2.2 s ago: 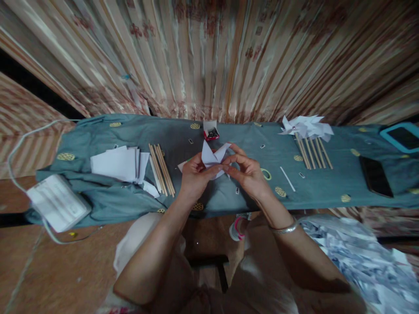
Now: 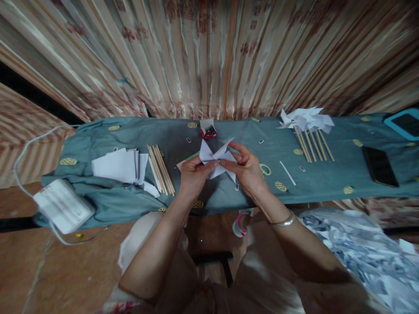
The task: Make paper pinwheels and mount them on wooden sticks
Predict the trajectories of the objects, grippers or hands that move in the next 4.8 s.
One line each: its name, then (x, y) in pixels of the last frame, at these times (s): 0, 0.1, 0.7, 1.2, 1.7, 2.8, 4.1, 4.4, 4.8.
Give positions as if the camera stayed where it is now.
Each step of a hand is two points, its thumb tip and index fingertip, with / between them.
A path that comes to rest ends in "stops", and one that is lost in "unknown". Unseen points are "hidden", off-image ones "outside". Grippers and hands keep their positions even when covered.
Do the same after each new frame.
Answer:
right hand: (220, 162)/(227, 144) (220, 161)/(227, 145) (219, 161)/(227, 147) (220, 161)/(227, 148) (220, 161)/(227, 150) (220, 160)/(226, 149) (220, 163)/(224, 152) stops

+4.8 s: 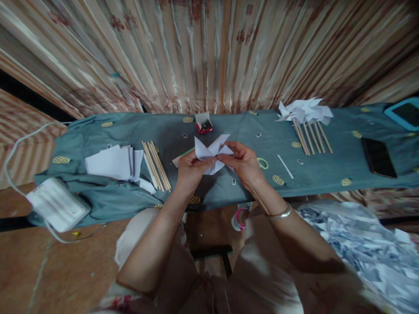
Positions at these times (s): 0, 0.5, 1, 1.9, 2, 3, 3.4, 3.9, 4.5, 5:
white paper pinwheel: (214, 154) (213, 155) (213, 158) (221, 147) (229, 144) (237, 142) (233, 143) (233, 144) (223, 166) (231, 166)
wooden stick: hidden hidden hidden hidden hidden hidden (157, 164) (155, 159) (209, 172) (218, 179)
left hand: (219, 159)/(212, 154) (219, 160)/(212, 154) (219, 163)/(212, 160) (187, 162)/(185, 158) (180, 162)/(180, 159) (157, 164)/(156, 159) (159, 161)/(156, 155) (156, 155)/(156, 153) (215, 168)/(213, 168) (223, 175)/(221, 185)
right hand: (216, 157)/(222, 147) (216, 157)/(221, 148) (216, 161)/(217, 156) (224, 151)/(224, 148) (231, 147)/(230, 144) (240, 145)/(238, 143) (237, 148)/(235, 145) (237, 148)/(235, 145) (228, 169)/(226, 166) (242, 169)/(237, 165)

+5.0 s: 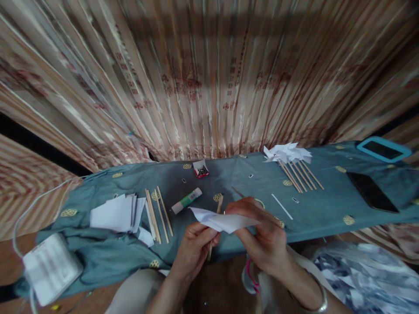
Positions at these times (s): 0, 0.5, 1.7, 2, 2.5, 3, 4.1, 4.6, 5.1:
white paper pinwheel: (223, 221) (231, 225) (230, 226) (228, 218) (222, 200) (209, 229) (213, 230) stops
wooden stick: (214, 232) (219, 235) (219, 236) (219, 239) (213, 246) (211, 287) (215, 282) (220, 283) (221, 284)
left hand: (217, 230)/(218, 237) (223, 238)/(221, 244) (222, 238)/(219, 248) (223, 236)/(218, 248) (224, 230)/(222, 226) (221, 265)/(213, 255) (219, 261)/(216, 256) (224, 266)/(220, 262) (226, 270)/(222, 263)
right hand: (233, 223)/(226, 221) (240, 225)/(234, 219) (243, 226)/(234, 221) (237, 218)/(235, 219) (225, 203)/(223, 200) (209, 228)/(214, 227) (216, 231)/(217, 228) (217, 230)/(218, 227) unknown

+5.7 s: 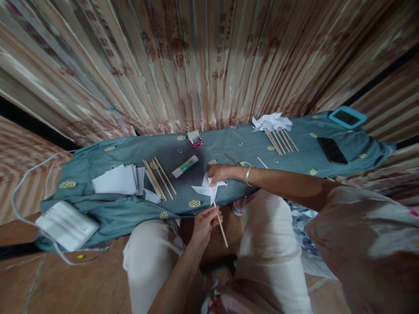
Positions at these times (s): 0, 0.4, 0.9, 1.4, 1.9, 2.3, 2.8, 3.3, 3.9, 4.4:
white paper pinwheel: (209, 188) (209, 187) (207, 161) (207, 146) (207, 147) (206, 146) (210, 145) (205, 143) stops
wooden stick: (219, 219) (219, 220) (212, 197) (208, 178) (206, 177) (205, 175) (207, 173) stops
left hand: (221, 208)/(218, 208) (222, 209)/(218, 208) (217, 187)/(213, 186) (211, 169)/(208, 168) (209, 171)/(206, 172) (209, 169)/(206, 171) stops
right hand: (212, 187)/(215, 185) (211, 187)/(214, 184) (216, 154)/(212, 159) (207, 163)/(205, 157) (205, 164)/(204, 159) (219, 146)/(215, 144) (218, 142)/(219, 146) (215, 145)/(216, 149) (208, 149)/(212, 153) (232, 134)/(229, 145)

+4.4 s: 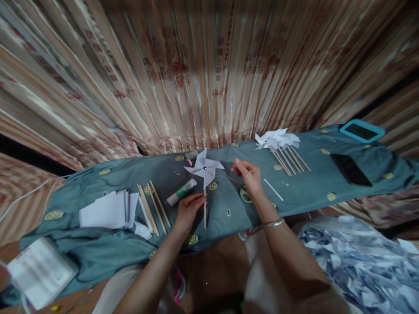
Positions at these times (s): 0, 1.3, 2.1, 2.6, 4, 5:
right hand: (233, 159)/(231, 170) (216, 171)/(220, 179) (212, 174)/(215, 184) (223, 172)/(223, 184) (223, 169)/(223, 169) (216, 177)/(217, 176)

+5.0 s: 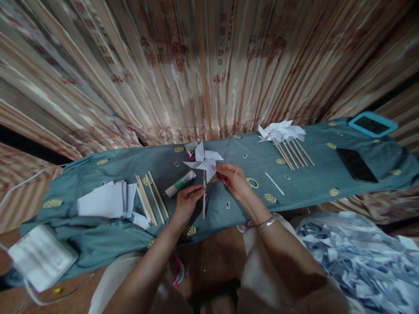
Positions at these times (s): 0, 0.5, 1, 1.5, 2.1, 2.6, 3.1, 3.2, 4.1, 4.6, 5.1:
white paper pinwheel: (205, 160) (204, 160) (204, 160) (207, 161) (207, 161) (206, 161) (195, 155) (194, 155) (252, 135) (264, 132) (265, 134)
wooden stick: (204, 192) (204, 191) (204, 192) (205, 194) (206, 193) (206, 193) (201, 189) (200, 188) (262, 163) (275, 153) (276, 154)
right hand: (215, 169)/(217, 168) (212, 171)/(214, 171) (207, 173)/(209, 175) (225, 159)/(225, 160) (218, 165)/(219, 166) (214, 168)/(216, 170) (204, 188)/(207, 191) (201, 193)/(205, 195) (262, 168)/(262, 170) (276, 156)/(278, 159) (277, 156)/(281, 158)

